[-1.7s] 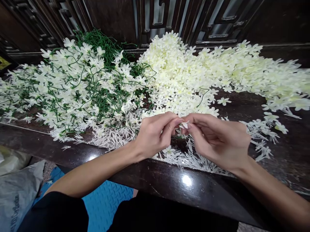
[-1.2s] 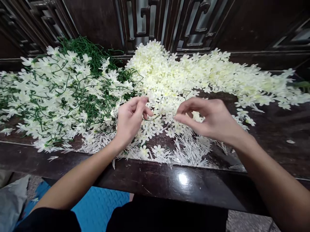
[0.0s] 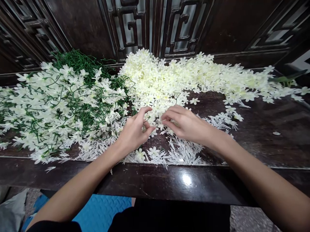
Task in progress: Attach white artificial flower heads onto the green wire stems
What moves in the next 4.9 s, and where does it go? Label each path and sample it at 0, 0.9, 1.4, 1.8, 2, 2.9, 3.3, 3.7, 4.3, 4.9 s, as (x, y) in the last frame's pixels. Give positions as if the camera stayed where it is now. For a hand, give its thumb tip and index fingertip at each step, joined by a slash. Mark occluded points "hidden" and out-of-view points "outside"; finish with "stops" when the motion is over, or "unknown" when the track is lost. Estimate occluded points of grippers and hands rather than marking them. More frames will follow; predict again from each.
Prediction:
green wire stem with blossom: (147, 126) (148, 118) (148, 117) (149, 116) (150, 117) (151, 115) (148, 113) (152, 116) (152, 118) (157, 116)
left hand: (153, 129)/(153, 111) (156, 122)/(147, 107) (157, 120)/(150, 106) (157, 123)/(149, 106) (159, 124)/(151, 107) (156, 123)/(154, 113) (154, 122)/(148, 106) (156, 122)/(150, 108) (145, 107)/(147, 102) (160, 123)/(158, 116)
right hand: (164, 123)/(163, 123) (167, 126)/(168, 123) (166, 120)/(164, 119) (165, 120)/(163, 121) (164, 124)/(161, 126) (163, 122)/(160, 124) (159, 131)/(157, 114) (159, 125)/(156, 124) (160, 126)/(160, 126) (161, 123)/(161, 118)

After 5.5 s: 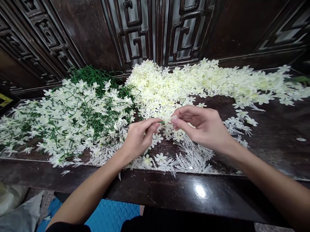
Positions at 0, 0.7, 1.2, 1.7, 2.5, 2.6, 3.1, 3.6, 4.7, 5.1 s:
green wire stem with blossom: (162, 122) (164, 125) (165, 129) (164, 129) (164, 128) (164, 129) (164, 130) (164, 130) (163, 123) hidden
left hand: (159, 125)/(167, 122) (162, 128)/(166, 132) (164, 128)/(164, 141) (165, 131)/(166, 141) (165, 131)/(167, 142) (165, 130)/(166, 141) (166, 131)/(168, 140) (165, 133)/(168, 141) (160, 125)/(165, 125) (98, 96)/(106, 93)
right hand: (171, 123)/(170, 121) (170, 128)/(162, 130) (171, 131)/(162, 133) (169, 131)/(165, 135) (170, 131)/(167, 136) (170, 131)/(166, 135) (170, 131)/(166, 137) (169, 133)/(166, 137) (174, 125)/(165, 128) (179, 110)/(177, 107)

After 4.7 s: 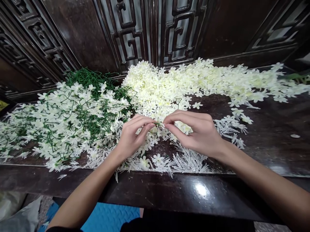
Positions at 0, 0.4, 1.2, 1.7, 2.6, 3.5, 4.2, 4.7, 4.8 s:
green wire stem: (178, 104) hidden hidden hidden (183, 89) (177, 120) hidden hidden hidden
white artificial flower head: hidden hidden hidden hidden hidden hidden (162, 124) (166, 114) (168, 113)
left hand: (156, 126)/(161, 126) (92, 99)/(100, 95) (135, 124)/(140, 117) (146, 120)/(149, 113) (143, 120)/(146, 118) (151, 125)/(153, 123) (156, 128)/(158, 121) (158, 133)/(160, 127) (161, 140)/(162, 131)
right hand: (168, 126)/(160, 129) (173, 111)/(171, 107) (165, 124)/(164, 117) (167, 117)/(163, 111) (191, 97)/(189, 88) (170, 121)/(162, 121) (169, 125)/(160, 120) (170, 118)/(166, 115) (171, 117)/(168, 112)

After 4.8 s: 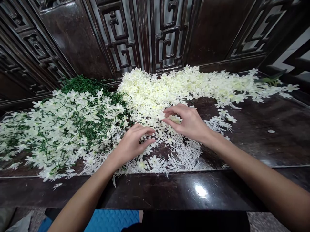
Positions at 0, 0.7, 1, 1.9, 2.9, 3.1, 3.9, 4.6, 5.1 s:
white artificial flower head: (161, 116) (155, 126) (151, 131) (155, 131) (154, 131) (154, 131) (152, 130) (157, 126) (159, 122)
left hand: (156, 142)/(157, 134) (149, 131)/(152, 130) (152, 135)/(154, 127) (152, 131)/(154, 122) (154, 135)/(155, 129) (154, 135)/(156, 130) (151, 132)/(152, 127) (139, 141)/(146, 135) (137, 122)/(144, 116)
right hand: (164, 120)/(161, 115) (166, 142)/(163, 140) (163, 142)/(164, 144) (159, 134)/(156, 137) (156, 133)/(155, 128) (156, 132)/(155, 128) (152, 139)/(148, 123) (156, 129)/(157, 129) (159, 122)/(159, 123)

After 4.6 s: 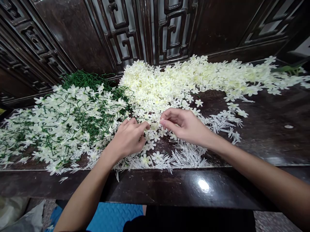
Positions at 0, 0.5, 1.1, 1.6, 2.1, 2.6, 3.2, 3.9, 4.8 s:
green wire stem: hidden (143, 123) (151, 116) (155, 124) (153, 125) (150, 121) (143, 123) (141, 126) (155, 124)
white artificial flower head: (160, 122) (163, 117) (163, 115) (160, 118) (163, 118) (162, 119) (162, 120) (162, 121) (162, 122)
left hand: (142, 137)/(149, 130) (139, 117)/(147, 111) (148, 122)/(146, 124) (154, 125)/(157, 121) (154, 126)/(159, 124) (154, 125)/(159, 127) (158, 133)/(148, 120) (157, 132)/(153, 119) (154, 126)/(158, 128)
right hand: (159, 124)/(160, 125) (162, 117)/(162, 118) (162, 117)/(163, 117) (161, 119)/(161, 120) (163, 118)/(162, 121) (163, 119)/(162, 122) (162, 119)/(162, 122) (163, 120)/(162, 122) (163, 122)/(161, 124)

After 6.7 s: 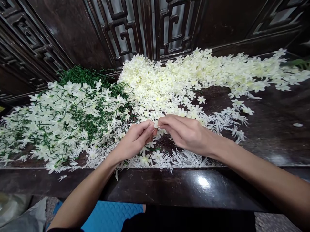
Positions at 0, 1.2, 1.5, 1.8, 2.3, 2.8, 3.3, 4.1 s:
green wire stem: hidden (156, 122) (136, 112) (135, 115) (142, 119) (144, 123) (135, 114) (136, 117)
left hand: (157, 126)/(155, 139) (153, 124)/(157, 133) (137, 110)/(137, 104) (145, 115)/(139, 108) (153, 123)/(156, 120) (159, 131)/(161, 125) (150, 120)/(147, 115) (151, 123)/(149, 117)
right hand: (167, 126)/(155, 129) (160, 123)/(159, 122) (163, 120)/(164, 123) (163, 132)/(157, 132) (158, 128)/(157, 117) (157, 129)/(162, 128) (164, 169)/(168, 165) (165, 134)/(163, 135)

